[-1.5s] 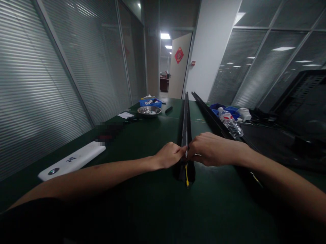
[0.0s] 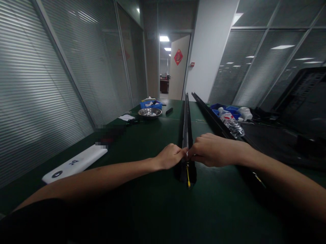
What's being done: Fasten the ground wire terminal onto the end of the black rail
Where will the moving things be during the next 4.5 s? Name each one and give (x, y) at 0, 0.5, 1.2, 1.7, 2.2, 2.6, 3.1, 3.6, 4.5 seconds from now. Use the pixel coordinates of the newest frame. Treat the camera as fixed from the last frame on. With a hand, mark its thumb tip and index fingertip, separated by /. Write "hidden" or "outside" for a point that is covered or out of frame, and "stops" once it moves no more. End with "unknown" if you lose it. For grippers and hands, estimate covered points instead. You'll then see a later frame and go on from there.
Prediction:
black smartphone: (108, 138) (110, 134) (113, 130) (130, 113) (130, 114) (130, 115) (109, 122) (112, 128) (106, 132)
left hand: (189, 148)/(183, 164) (140, 118)/(144, 117) (122, 133)/(116, 122) (130, 124)/(129, 115) (131, 125)/(132, 116) (131, 126)/(132, 117) (117, 125)/(112, 121) (117, 130)/(111, 124) (168, 140)/(171, 142)

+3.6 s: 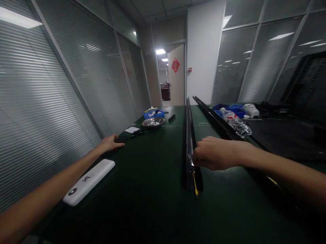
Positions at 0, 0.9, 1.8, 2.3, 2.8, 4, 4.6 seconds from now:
black smartphone: (119, 142) (113, 148) stops
left hand: (124, 143)/(118, 138) (170, 149)/(174, 150) (191, 160)/(192, 167) (191, 163)/(193, 168) (191, 163)/(193, 168) (191, 160)/(194, 164) (191, 161)/(195, 165)

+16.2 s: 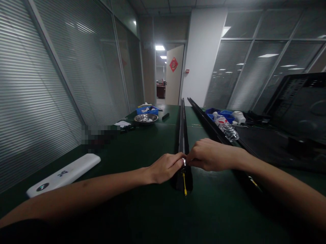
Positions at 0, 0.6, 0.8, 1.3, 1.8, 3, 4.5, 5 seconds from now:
small silver wrench: (184, 162) (184, 162) (184, 163) (185, 163) (185, 162) (184, 162) (191, 147) (192, 148)
left hand: (185, 160)/(188, 165) (184, 160)/(188, 163) (184, 160)/(188, 164) (185, 161)/(189, 165) (185, 161)/(188, 165) (185, 162)/(188, 164) (187, 164)/(184, 170) (187, 164)/(185, 170)
right hand: (191, 163)/(192, 167) (193, 164)/(189, 169) (193, 163)/(192, 169) (193, 164)/(191, 168) (194, 162)/(191, 167) (197, 159)/(191, 166) (186, 152)/(186, 161) (187, 153)/(190, 162)

